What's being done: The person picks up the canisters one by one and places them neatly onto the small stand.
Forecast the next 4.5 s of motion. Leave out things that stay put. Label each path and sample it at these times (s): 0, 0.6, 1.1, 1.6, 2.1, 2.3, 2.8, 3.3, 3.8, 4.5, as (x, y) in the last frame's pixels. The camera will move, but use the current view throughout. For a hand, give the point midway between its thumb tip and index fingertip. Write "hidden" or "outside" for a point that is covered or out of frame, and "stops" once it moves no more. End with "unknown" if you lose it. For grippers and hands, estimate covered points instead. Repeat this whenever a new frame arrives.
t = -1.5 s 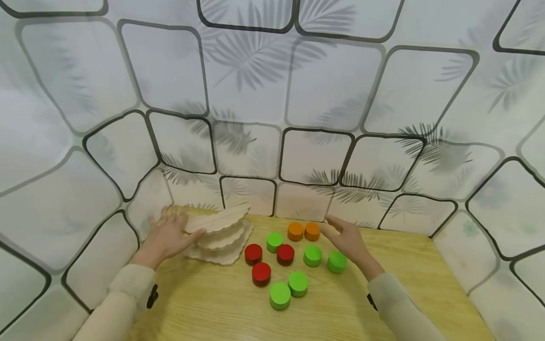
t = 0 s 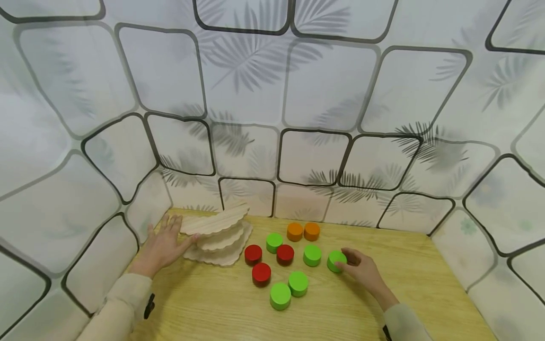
green round canister: (336, 261) (337, 261) (337, 259) (330, 248) (311, 238) (302, 233) (280, 227) (260, 224) (239, 221) (222, 218)
right hand: (338, 255) (336, 258) (335, 255) (329, 245) (309, 235) (300, 231) (278, 225) (258, 223) (237, 220) (218, 216)

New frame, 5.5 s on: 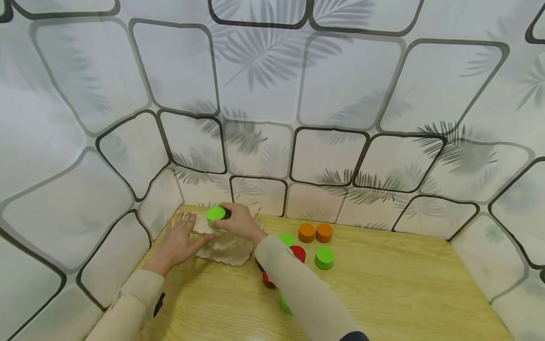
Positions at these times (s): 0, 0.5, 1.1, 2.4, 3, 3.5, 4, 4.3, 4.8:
green round canister: (216, 217) (213, 216) (207, 216) stops
right hand: (213, 216) (211, 215) (206, 212) (202, 212) (209, 208) (244, 213) (275, 234) (292, 246) (308, 265)

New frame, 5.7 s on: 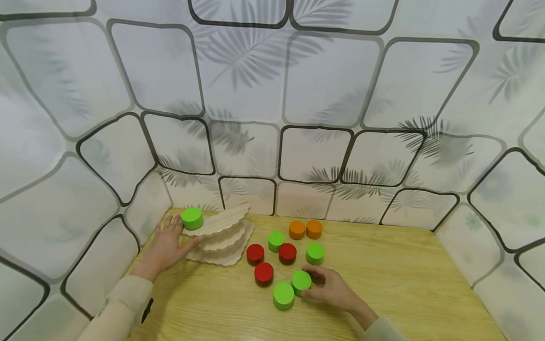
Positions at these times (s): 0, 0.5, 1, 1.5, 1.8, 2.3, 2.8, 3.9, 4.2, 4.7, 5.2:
green round canister: (301, 282) (301, 282) (300, 279) (290, 261) (274, 249) (246, 228) (225, 217) (209, 218) stops
right hand: (300, 279) (300, 280) (299, 276) (289, 258) (274, 246) (245, 226) (222, 218) (207, 219) (207, 219) (207, 219) (223, 213)

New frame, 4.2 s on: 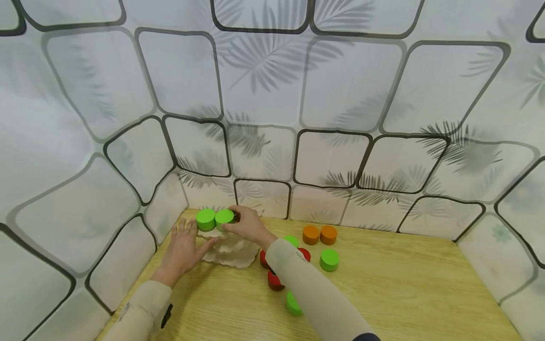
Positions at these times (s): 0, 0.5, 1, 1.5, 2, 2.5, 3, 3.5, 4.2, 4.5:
right hand: (223, 220) (222, 220) (238, 215) (273, 236) (283, 272) (289, 289) (292, 295) (292, 299) (292, 298) (292, 294)

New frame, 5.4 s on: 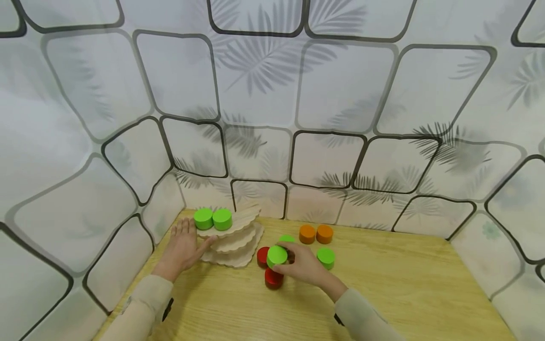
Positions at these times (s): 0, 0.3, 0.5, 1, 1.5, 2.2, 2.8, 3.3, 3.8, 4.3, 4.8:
green round canister: (277, 258) (270, 248) (264, 241) (255, 227) (252, 222) (245, 216) (241, 215) stops
right hand: (273, 255) (267, 246) (262, 238) (252, 224) (249, 220) (243, 216) (239, 215) (238, 214) (239, 212) (245, 208) (268, 221)

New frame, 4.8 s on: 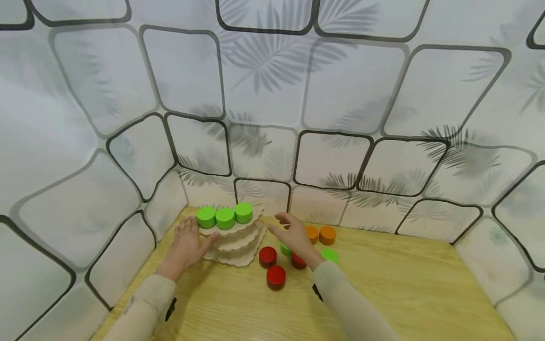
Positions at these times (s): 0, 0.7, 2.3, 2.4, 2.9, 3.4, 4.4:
red round canister: (298, 260) (298, 260) (300, 258) (300, 257) (300, 257) (297, 251) (272, 221)
right hand: (271, 221) (293, 240) (299, 256) (300, 256) (300, 256) (297, 248) (272, 221)

